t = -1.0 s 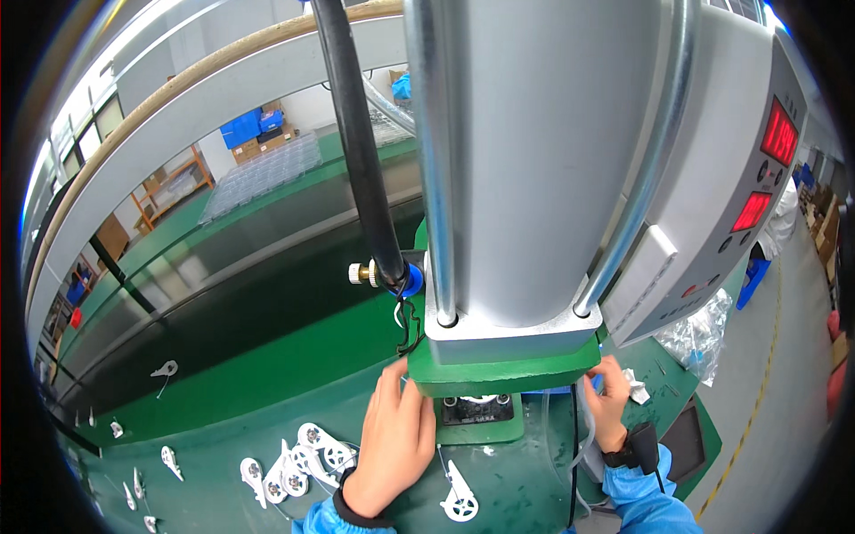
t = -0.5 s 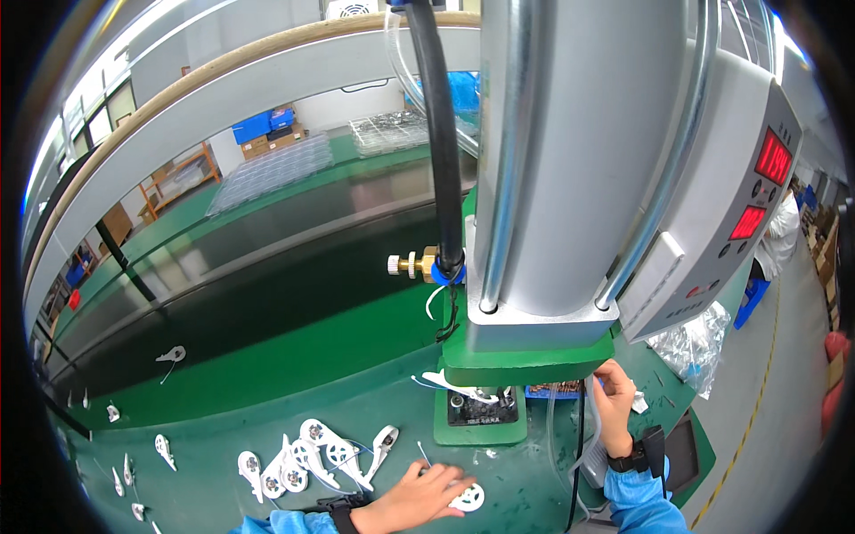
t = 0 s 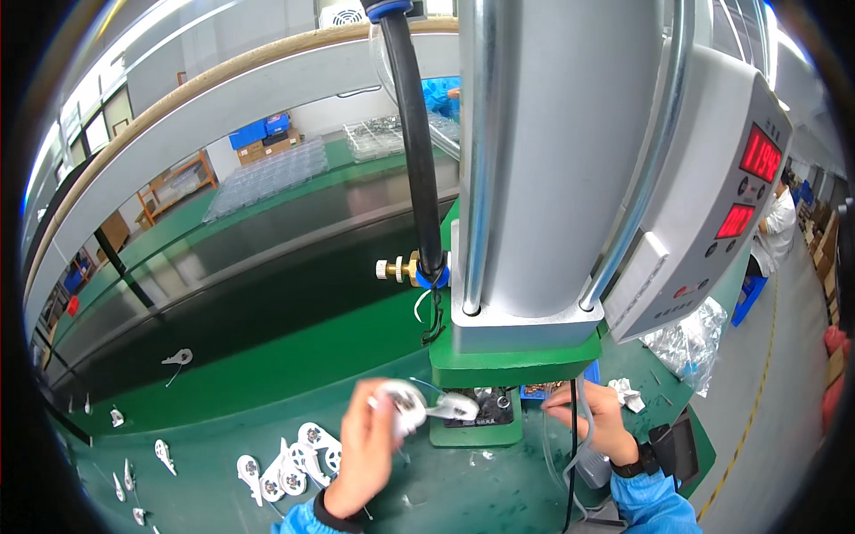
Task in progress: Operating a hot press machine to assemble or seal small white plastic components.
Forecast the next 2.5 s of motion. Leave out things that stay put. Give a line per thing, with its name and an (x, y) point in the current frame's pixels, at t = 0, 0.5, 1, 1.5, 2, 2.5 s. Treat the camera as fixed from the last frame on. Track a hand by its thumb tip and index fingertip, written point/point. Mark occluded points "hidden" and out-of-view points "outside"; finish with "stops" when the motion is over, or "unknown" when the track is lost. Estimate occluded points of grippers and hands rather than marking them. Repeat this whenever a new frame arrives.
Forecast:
white plastic wheel-shaped component with wire: (402, 406) (456, 398) (480, 396) (477, 396) (459, 397) (463, 399)
white plastic wheel-shaped component with wire: (454, 407) (413, 460) (413, 460) (413, 460) (405, 455) (400, 426)
left hand: (390, 397)/(395, 389) (452, 392)/(458, 389) (459, 374)/(459, 372) (464, 376)/(466, 367) (394, 451)/(409, 435) (383, 430)/(369, 423)
right hand: (555, 407)/(556, 398) (513, 403)/(511, 390) (535, 397)/(533, 384) (492, 392)/(487, 366) (489, 398)/(484, 373) (584, 382)/(587, 368)

